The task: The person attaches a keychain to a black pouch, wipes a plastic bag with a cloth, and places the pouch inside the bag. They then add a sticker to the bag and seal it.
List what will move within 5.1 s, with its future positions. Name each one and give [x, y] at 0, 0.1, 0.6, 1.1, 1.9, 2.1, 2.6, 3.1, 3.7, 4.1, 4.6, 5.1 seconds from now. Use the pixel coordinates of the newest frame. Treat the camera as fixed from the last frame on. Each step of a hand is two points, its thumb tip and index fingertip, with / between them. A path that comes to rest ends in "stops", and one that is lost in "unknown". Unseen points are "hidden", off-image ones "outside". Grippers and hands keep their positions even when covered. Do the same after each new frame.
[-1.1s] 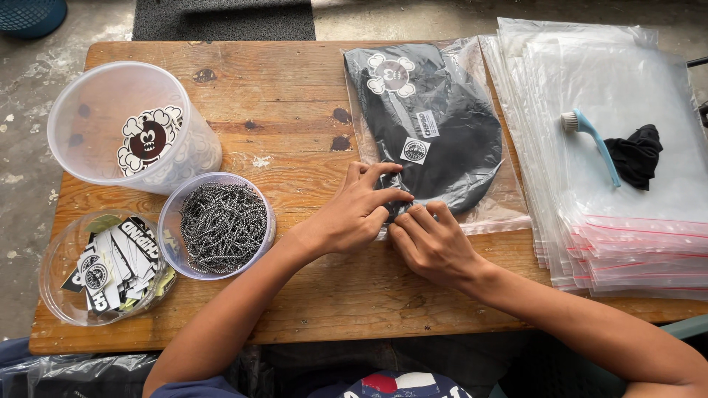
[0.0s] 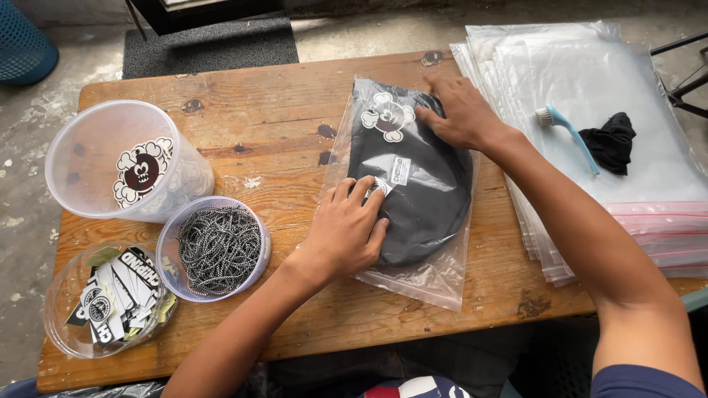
clear zip bag containing black pouch and stickers: [407, 186] [404, 190] [461, 185] [438, 200] [402, 209] [400, 209] [407, 211] [409, 211] stops
left hand: [385, 229]/[379, 207] [377, 233]/[381, 208] [447, 222]/[457, 182] [448, 234]/[438, 217] [394, 200]/[393, 155] [391, 203]/[391, 159] [388, 204]/[391, 161] [396, 188]/[419, 153] [395, 190]/[418, 154] [398, 194]/[417, 152] [398, 224]/[387, 212] [397, 224]/[383, 214]
right hand: [419, 118]/[424, 87] [423, 120]/[427, 101] [542, 148]/[538, 141] [489, 161]/[465, 145] [386, 243]/[413, 166] [383, 244]/[410, 169] [382, 246]/[407, 175] [379, 248]/[413, 179] [394, 261]/[402, 207] [400, 267]/[400, 215] [376, 178]/[377, 164] [344, 160]/[353, 162]

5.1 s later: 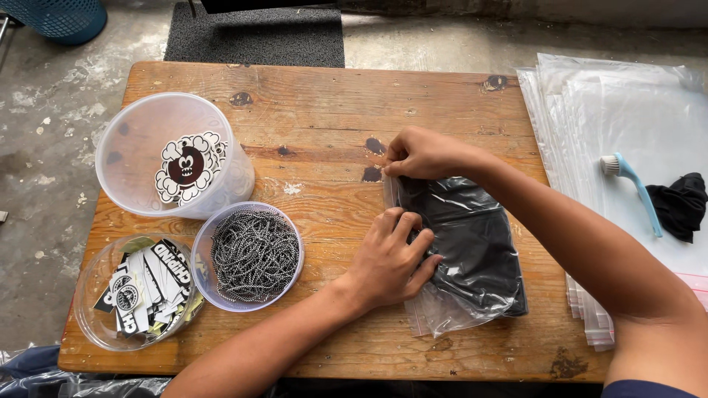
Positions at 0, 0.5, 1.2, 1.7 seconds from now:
left hand: [439, 261]/[426, 248] [438, 263]/[428, 249] [439, 265]/[429, 250] [397, 229]/[400, 220]
right hand: [387, 179]/[395, 181] [392, 186]/[401, 187] [395, 194]/[406, 189] [401, 190]/[432, 157]

